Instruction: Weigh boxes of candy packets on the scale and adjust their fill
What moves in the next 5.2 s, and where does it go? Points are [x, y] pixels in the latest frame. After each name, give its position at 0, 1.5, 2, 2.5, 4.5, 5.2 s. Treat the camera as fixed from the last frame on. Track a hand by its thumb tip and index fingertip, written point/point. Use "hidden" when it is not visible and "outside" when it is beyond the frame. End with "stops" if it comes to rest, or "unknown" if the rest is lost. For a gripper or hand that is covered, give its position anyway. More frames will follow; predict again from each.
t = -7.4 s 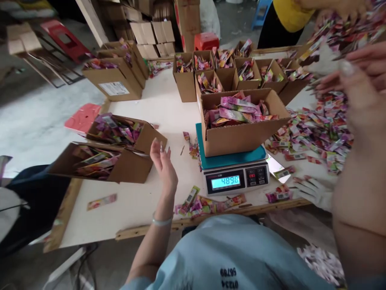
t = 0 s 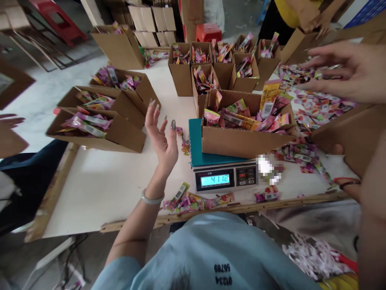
open cardboard box of candy: [247, 125] [231, 136] [195, 150] [91, 169] [86, 157] [86, 157]
open cardboard box of candy: hidden hidden [264, 100] [264, 100] [210, 135] [102, 207]
left hand: [174, 131]/[151, 104] [205, 153]/[200, 127] unknown
right hand: [291, 94]/[296, 60] [331, 95]/[327, 103] [235, 153]/[232, 131] [131, 182]/[122, 160] [241, 130]/[240, 101] [80, 211]/[103, 185]

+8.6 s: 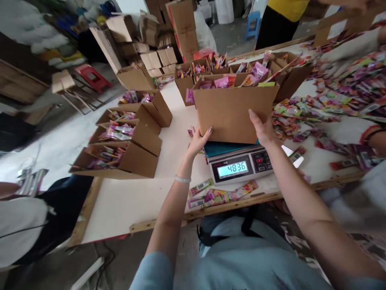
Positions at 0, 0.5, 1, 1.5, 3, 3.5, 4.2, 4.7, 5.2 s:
open cardboard box of candy: [234, 110] [192, 133] [224, 114] [219, 115] [126, 173] [120, 169] [111, 164] stops
left hand: [211, 129]/[207, 122] [174, 151]/[177, 143] [202, 143]/[183, 121] [205, 141]/[189, 119] [136, 186]/[112, 190] unknown
right hand: [249, 115]/[255, 96] [207, 139]/[218, 110] [266, 125]/[260, 91] [275, 117]/[269, 85] unknown

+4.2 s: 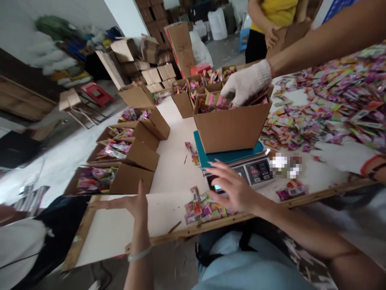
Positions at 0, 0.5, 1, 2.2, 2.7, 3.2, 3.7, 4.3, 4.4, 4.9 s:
open cardboard box of candy: [232, 122] [232, 122] [232, 122] [229, 126] [228, 126] [230, 124] [229, 125] [118, 189] [110, 192] [108, 190]
pink candy packet: hidden hidden hidden [260, 187] [249, 201] [256, 189] [307, 106] [141, 158] [128, 168] hidden
left hand: [144, 177]/[110, 190] [185, 150]/[158, 139] [205, 142]/[184, 122] [216, 152]/[197, 118] [216, 150]/[195, 116] [220, 150]/[200, 116] [219, 151]/[206, 121] [131, 196]/[129, 194] [121, 197]/[114, 202] [108, 206]/[76, 222]
right hand: [207, 195]/[210, 189] [279, 85]/[282, 70] [246, 72]/[248, 64] [259, 191]/[259, 192] [252, 201]/[252, 204] [254, 192]/[253, 192] [286, 126]/[300, 125] [142, 162]/[143, 165] [129, 172]/[130, 175] [193, 215]/[192, 212]

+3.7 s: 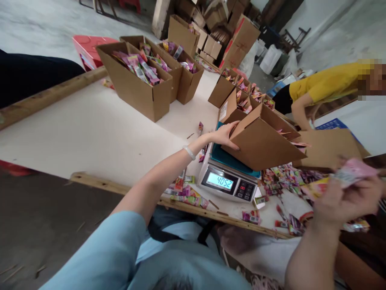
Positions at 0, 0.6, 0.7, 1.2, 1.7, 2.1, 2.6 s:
open cardboard box of candy: [264, 140] [127, 103] [108, 97] [109, 93] stops
pink candy packet: [353, 173] [181, 99] [152, 95] hidden hidden hidden hidden
small bunch of pink candy packets: [179, 186] [179, 186] [179, 186] [174, 178] [176, 180] [168, 169] [171, 172]
left hand: [237, 152]/[242, 121] [125, 122]/[116, 117] [107, 113]/[90, 110] [96, 111]/[29, 91] [201, 133]/[198, 117] [171, 133]/[163, 120] [169, 132]/[159, 122]
right hand: [324, 174]/[332, 180] [177, 103]/[177, 107] [150, 99]/[150, 103] [171, 185]/[169, 182] [173, 185]/[170, 173] [167, 173]/[165, 167] [175, 170]/[172, 168]

